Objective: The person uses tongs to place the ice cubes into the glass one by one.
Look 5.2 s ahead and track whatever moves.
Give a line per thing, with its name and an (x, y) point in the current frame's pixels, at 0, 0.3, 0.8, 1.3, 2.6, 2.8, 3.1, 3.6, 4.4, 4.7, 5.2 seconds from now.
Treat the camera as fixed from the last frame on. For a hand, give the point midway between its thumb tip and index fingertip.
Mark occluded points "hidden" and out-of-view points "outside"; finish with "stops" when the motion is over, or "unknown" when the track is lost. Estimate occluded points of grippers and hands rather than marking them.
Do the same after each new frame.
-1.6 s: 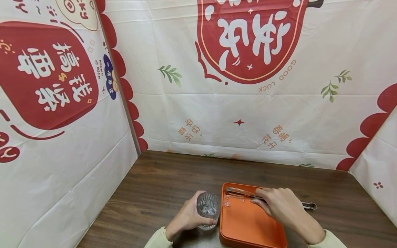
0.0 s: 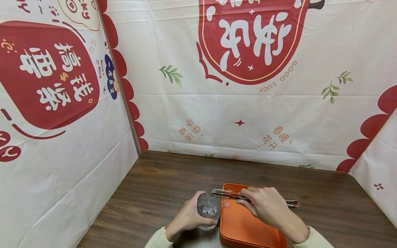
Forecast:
metal tongs: (255, 198) (254, 199) (254, 199) (253, 200) (257, 199) (259, 199) (264, 200) (270, 200) (267, 202) (265, 202) (262, 202)
right hand: (247, 203) (246, 203) (246, 204) (245, 204) (248, 198) (252, 199) (257, 199) (262, 200) (260, 205) (257, 205) (256, 207)

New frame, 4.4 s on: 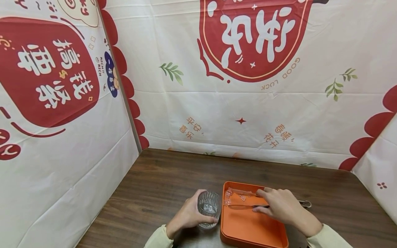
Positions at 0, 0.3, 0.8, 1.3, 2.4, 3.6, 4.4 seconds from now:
metal tongs: (269, 201) (266, 201) (264, 201) (264, 202) (265, 202) (271, 198) (274, 193)
clear ice cube: (229, 203) (229, 203) (229, 203) (229, 203) (229, 202) (230, 195) (230, 190)
right hand: (261, 204) (258, 204) (257, 206) (258, 207) (259, 207) (267, 203) (269, 197)

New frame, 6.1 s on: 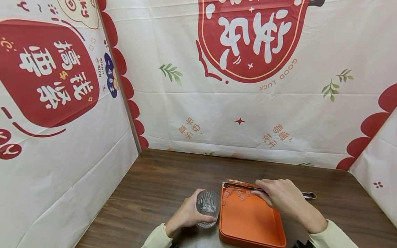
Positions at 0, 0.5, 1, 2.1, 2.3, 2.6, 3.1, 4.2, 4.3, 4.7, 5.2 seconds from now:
metal tongs: (269, 190) (264, 191) (257, 192) (254, 193) (254, 193) (255, 194) (257, 194) (267, 194) (267, 194) (266, 196) (263, 200)
clear ice cube: (224, 185) (219, 187) (214, 189) (210, 193) (212, 203) hidden hidden hidden hidden hidden hidden
right hand: (263, 194) (257, 195) (252, 197) (249, 198) (248, 198) (248, 198) (249, 197) (260, 196) (260, 197) (258, 199) (255, 204)

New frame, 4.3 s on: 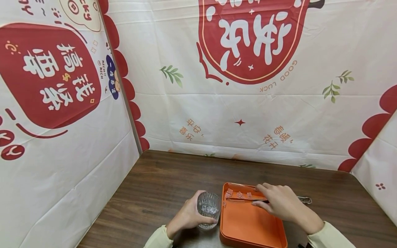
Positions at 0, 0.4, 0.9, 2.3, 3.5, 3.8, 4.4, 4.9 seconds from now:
metal tongs: (268, 196) (267, 197) (264, 202) (259, 203) (260, 209) stops
right hand: (261, 198) (259, 200) (256, 205) (254, 209) (255, 214) stops

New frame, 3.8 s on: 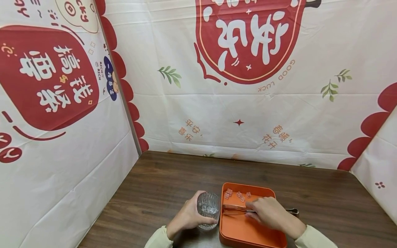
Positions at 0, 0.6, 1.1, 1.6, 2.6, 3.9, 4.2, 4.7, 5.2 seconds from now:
metal tongs: (260, 209) (260, 210) (260, 209) (265, 205) (275, 194) (257, 193) (253, 194) (251, 195) (250, 196)
clear ice cube: (224, 207) (224, 207) (224, 207) (226, 201) (232, 186) (213, 189) (209, 190) (207, 193) (206, 195)
right hand: (255, 214) (255, 214) (255, 214) (260, 210) (270, 198) (252, 198) (248, 198) (246, 200) (245, 201)

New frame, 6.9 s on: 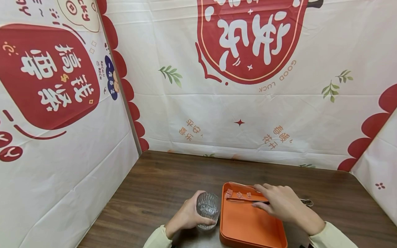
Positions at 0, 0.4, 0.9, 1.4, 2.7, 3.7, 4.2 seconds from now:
metal tongs: (269, 197) (274, 200) (276, 203) (274, 203) (274, 204) (277, 200) (276, 198)
clear ice cube: (239, 196) (239, 196) (239, 196) (239, 196) (240, 197) (240, 190) (238, 187)
right hand: (258, 196) (265, 202) (268, 206) (264, 206) (266, 207) (267, 202) (267, 200)

